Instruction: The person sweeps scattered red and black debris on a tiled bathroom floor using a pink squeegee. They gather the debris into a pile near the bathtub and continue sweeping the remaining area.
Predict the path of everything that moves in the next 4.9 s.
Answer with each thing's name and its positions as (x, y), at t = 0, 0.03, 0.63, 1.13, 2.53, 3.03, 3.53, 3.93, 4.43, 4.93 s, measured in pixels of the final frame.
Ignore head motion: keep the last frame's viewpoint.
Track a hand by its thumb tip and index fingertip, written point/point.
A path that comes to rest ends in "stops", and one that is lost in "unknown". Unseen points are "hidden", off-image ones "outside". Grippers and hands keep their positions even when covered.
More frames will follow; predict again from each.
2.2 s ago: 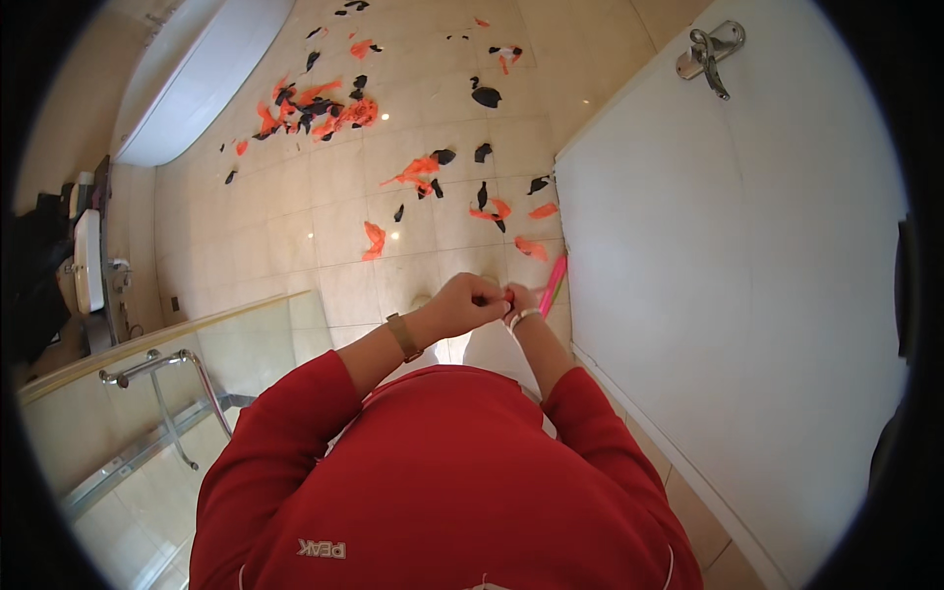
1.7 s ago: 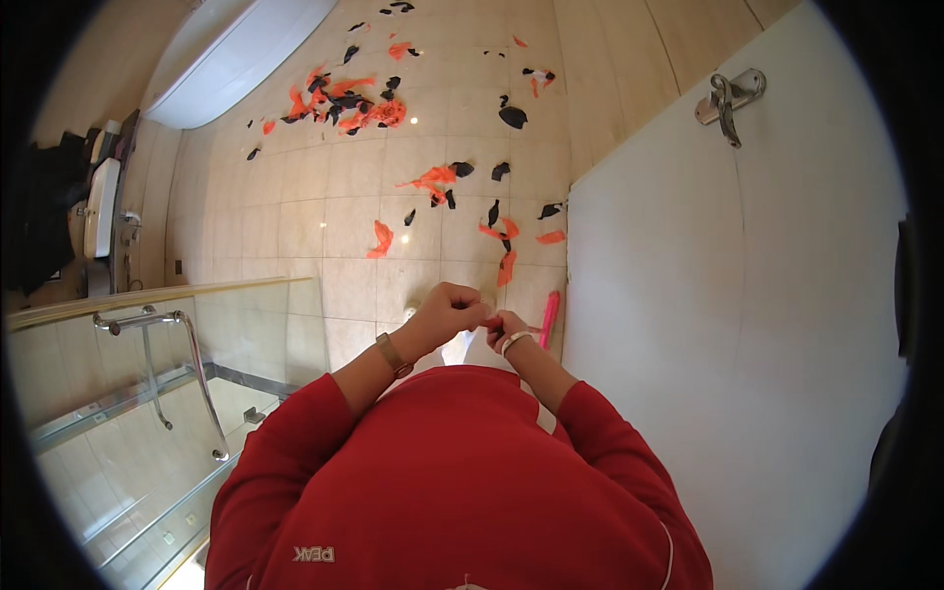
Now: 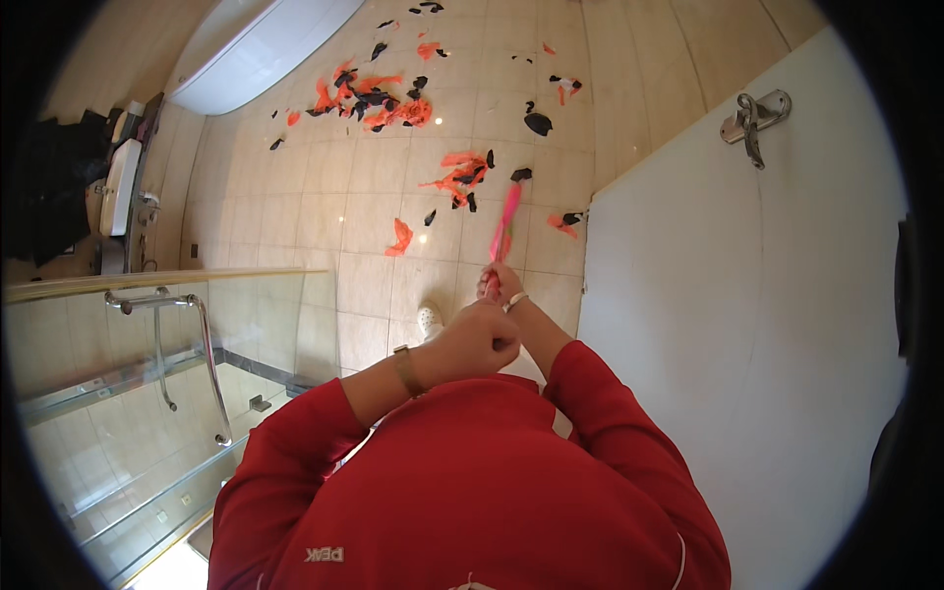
pink broom with red handle: (503, 233) (496, 230) (554, 231) (552, 283) (561, 233) (581, 170) (575, 179) (556, 90) (527, 96) (574, 108)
left hand: (512, 343)/(484, 346) (520, 345)/(492, 347) (524, 304)/(501, 306) (490, 331)/(467, 335) (508, 310)/(480, 313) (545, 204)/(518, 199) (532, 131)/(506, 135) (541, 132)/(517, 129) (523, 113)/(499, 115) (530, 95)/(511, 98)
right hand: (483, 270)/(487, 275) (483, 262)/(486, 266) (521, 251)/(523, 255) (502, 295)/(506, 301) (508, 264)/(510, 272) (538, 202)/(540, 208) (525, 201)/(527, 204) (536, 145)/(538, 148) (510, 148)/(515, 153) (532, 151)/(535, 157)

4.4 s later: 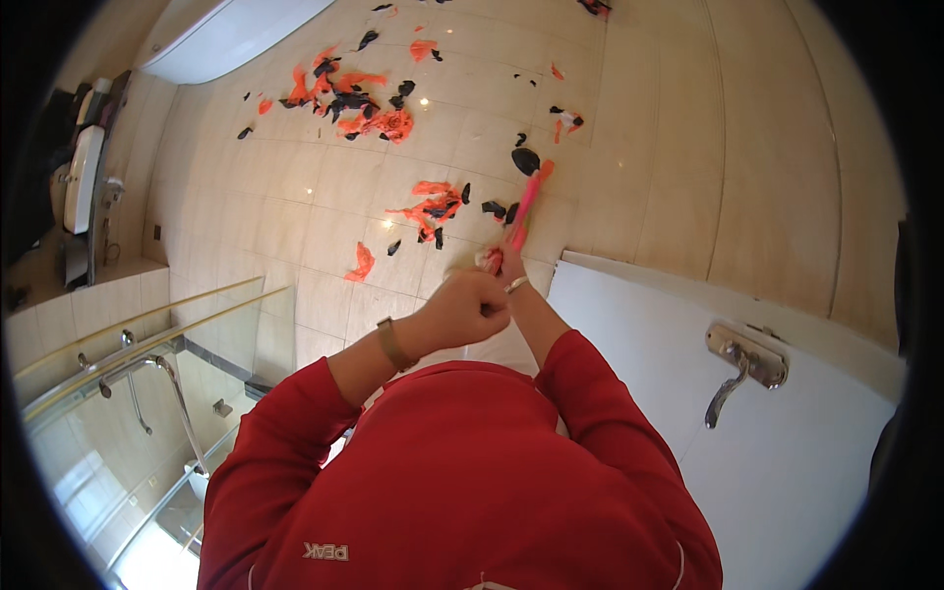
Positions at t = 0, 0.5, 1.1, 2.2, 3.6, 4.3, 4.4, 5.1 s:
pink broom with red handle: (522, 218) (572, 249) (584, 158) (355, 277) (330, 401) (333, 418) (331, 401) (366, 442)
left hand: (505, 312)/(477, 311) (521, 287)/(496, 292) (551, 263)/(531, 265) (466, 403)/(436, 439) (385, 341)/(386, 346) (381, 368)/(380, 368) (385, 348)/(384, 349) (413, 386)/(414, 387)
right hand: (490, 243)/(494, 250) (513, 256)/(514, 262) (527, 195)/(531, 199) (374, 315)/(383, 321) (358, 424)/(356, 418) (359, 407)/(355, 403) (359, 406)/(353, 400) (388, 422)/(384, 422)

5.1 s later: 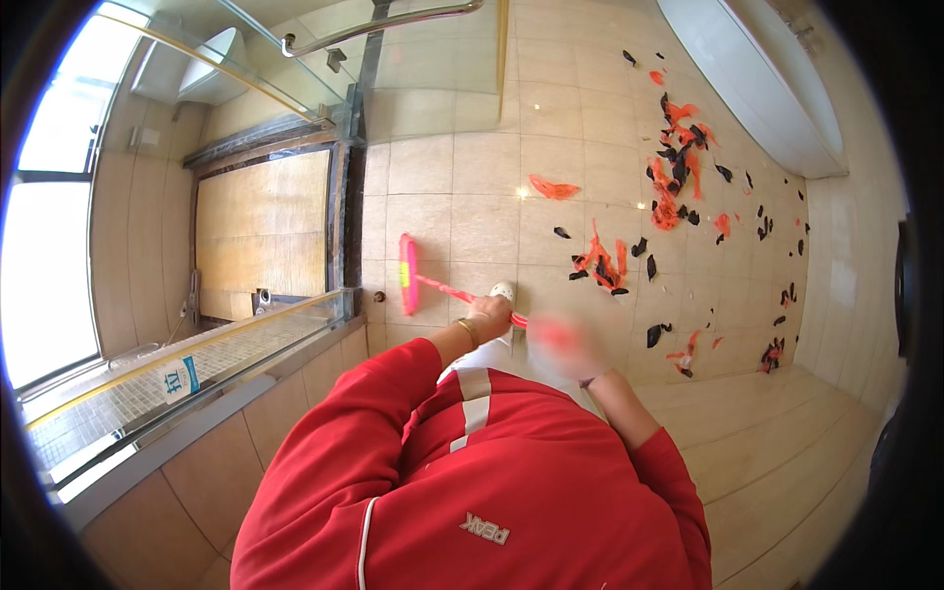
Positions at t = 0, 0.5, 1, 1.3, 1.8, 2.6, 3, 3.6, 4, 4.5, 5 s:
pink broom with red handle: (440, 286) (498, 252) (416, 280) (429, 271) (424, 276) (470, 255) (466, 277) (545, 213) (629, 264) (566, 213) (617, 270)
long red plastic scrap: (553, 189) (553, 189) (553, 189) (553, 189) (553, 189) (553, 189) (553, 189) (553, 189) (604, 202) (645, 211) (707, 233)
left hand: (511, 320)/(503, 318) (560, 304)/(549, 306) (474, 308)/(469, 310) (494, 308)/(485, 314) (482, 310)/(474, 314) (517, 295)/(506, 298) (525, 316)/(521, 313) (585, 273)/(583, 268) (640, 337)/(630, 326) (577, 277)/(578, 273) (624, 351)/(615, 343)
right hand: (542, 337)/(537, 330) (560, 358)/(556, 344) (490, 345)/(487, 326) (509, 363)/(500, 345) (491, 366)/(480, 351) (511, 357)/(500, 340) (550, 345)/(548, 329) (608, 301)/(610, 287) (654, 356)/(659, 341) (608, 302)/(608, 292) (646, 376)/(653, 368)

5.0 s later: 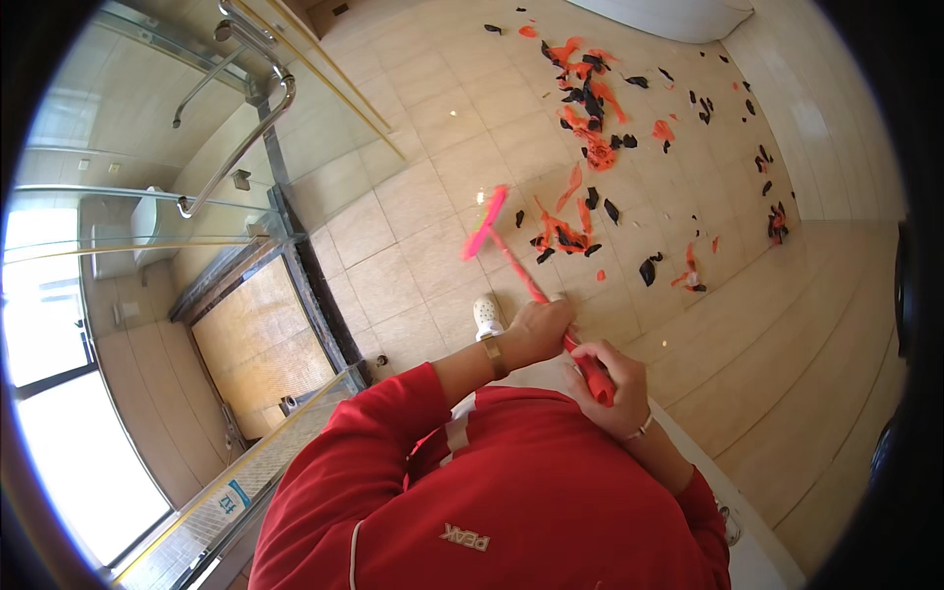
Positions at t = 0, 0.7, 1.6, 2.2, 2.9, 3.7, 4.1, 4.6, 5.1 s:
pink broom with red handle: (515, 265) (568, 271) (594, 277) (625, 255) (608, 245) (667, 210) (550, 187) (652, 108) (651, 121)
long red plastic scrap: (571, 186) (620, 190) hidden hidden hidden hidden hidden hidden hidden
clump of red and black plastic scraps: (565, 235) (595, 239) (643, 199) stops
left hand: (574, 330)/(561, 327) (609, 335)/(592, 334) (623, 324)/(608, 327) (643, 306)/(630, 306) (625, 296)/(614, 293) (659, 266)/(644, 263) (574, 232)/(569, 232) (669, 175)/(655, 173) (672, 191)/(661, 185)
right hand: (575, 362)/(578, 352) (613, 385)/(615, 371) (641, 357)/(637, 344) (677, 331)/(678, 316) (672, 324)/(671, 306) (693, 304)/(701, 293) (621, 227)/(617, 219) (702, 160)/(699, 149) (704, 171)/(703, 162)

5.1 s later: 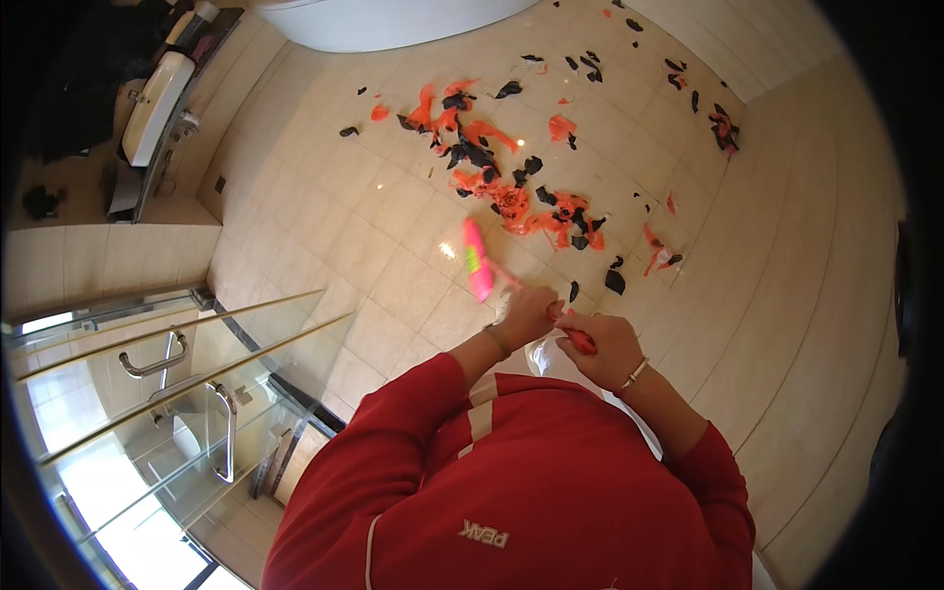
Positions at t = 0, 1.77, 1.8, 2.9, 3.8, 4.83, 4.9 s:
pink broom with red handle: (497, 271) (612, 235) (615, 234) (649, 377) (640, 336) (694, 344) (713, 313)
clump of red and black plastic scraps: (572, 220) (628, 231) (633, 226) (683, 184) stops
left hand: (561, 309)/(546, 310) (605, 293)/(597, 291) (609, 290)/(602, 289) (649, 407)/(642, 398) (637, 392)/(625, 380) (689, 341)/(677, 332) (706, 339)/(698, 322)
right hand: (560, 344)/(558, 325) (581, 336)/(586, 321) (577, 337)/(583, 319) (593, 370)/(599, 373) (576, 339)/(578, 340) (633, 319)/(633, 324) (652, 301)/(652, 305)

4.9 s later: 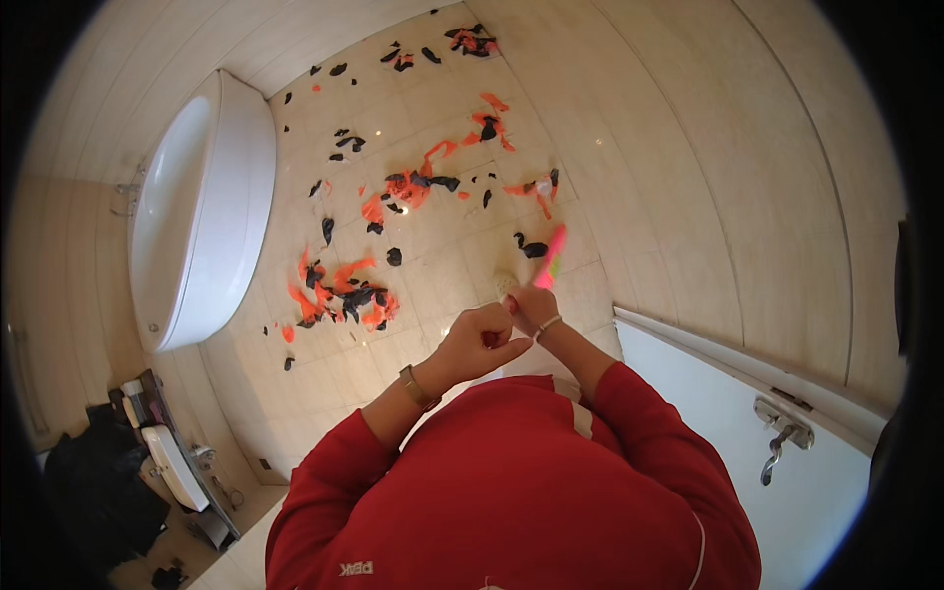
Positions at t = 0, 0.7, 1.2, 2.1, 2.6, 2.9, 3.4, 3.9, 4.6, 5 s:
pink broom with red handle: (547, 265) (562, 213) (556, 201) (580, 259) (538, 200) (579, 267) (483, 177) (488, 164) (464, 169) (469, 177)
left hand: (522, 342)/(491, 346) (493, 221)/(489, 238) (506, 244)/(498, 257) (497, 252)/(491, 267) (517, 263)/(490, 271) (503, 262)/(497, 273) (485, 250)/(462, 263) (452, 212)/(442, 225) (442, 218)/(430, 231) (441, 268)/(419, 287)
right hand: (508, 305)/(513, 306) (507, 250)/(515, 249) (516, 253)/(525, 250) (516, 288)/(526, 286) (502, 260)/(510, 259) (511, 293)/(522, 291) (469, 234)/(474, 230) (461, 215)/(465, 215) (444, 222)/(448, 221) (447, 250)/(452, 246)

